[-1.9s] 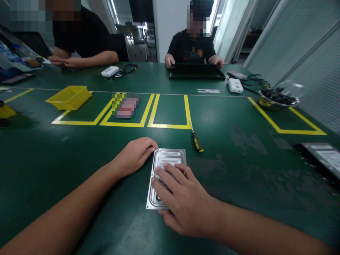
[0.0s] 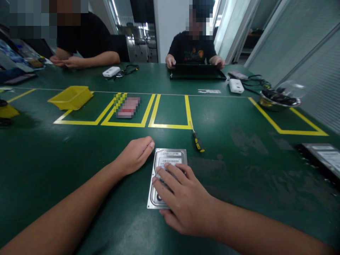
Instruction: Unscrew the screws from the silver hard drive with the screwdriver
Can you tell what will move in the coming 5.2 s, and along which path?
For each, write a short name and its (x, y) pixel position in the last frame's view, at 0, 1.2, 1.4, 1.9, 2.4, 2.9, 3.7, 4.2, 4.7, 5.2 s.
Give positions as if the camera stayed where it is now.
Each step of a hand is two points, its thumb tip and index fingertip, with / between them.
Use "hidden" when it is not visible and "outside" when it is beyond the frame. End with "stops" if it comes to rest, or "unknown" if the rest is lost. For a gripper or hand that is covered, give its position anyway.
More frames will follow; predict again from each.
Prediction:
left hand: (155, 144)/(151, 152) (155, 146)/(157, 149) (155, 148)/(157, 150) (156, 150)/(158, 150) stops

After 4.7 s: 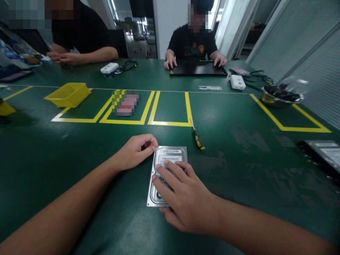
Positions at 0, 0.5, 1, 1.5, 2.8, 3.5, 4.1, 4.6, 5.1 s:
black and yellow screwdriver: (197, 137) (197, 137) (197, 137) (196, 137) (166, 124) (162, 122) (160, 124) (162, 123) (179, 110)
left hand: (156, 147)/(156, 150) (155, 148)/(155, 148) (154, 150)/(153, 147) (153, 151)/(153, 149) (153, 150)/(153, 147) (154, 149)/(153, 142) stops
right hand: (161, 209)/(153, 180) (161, 210)/(153, 180) (164, 199)/(159, 176) (194, 143)/(195, 134) (160, 108)/(173, 113) (158, 116)/(168, 114) (157, 119)/(166, 117) (161, 116)/(169, 114) (179, 99)/(186, 98)

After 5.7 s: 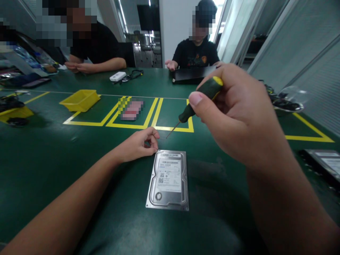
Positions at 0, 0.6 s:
black and yellow screwdriver: (189, 111) (197, 109)
right hand: (192, 96)/(200, 99) (204, 89)/(209, 93)

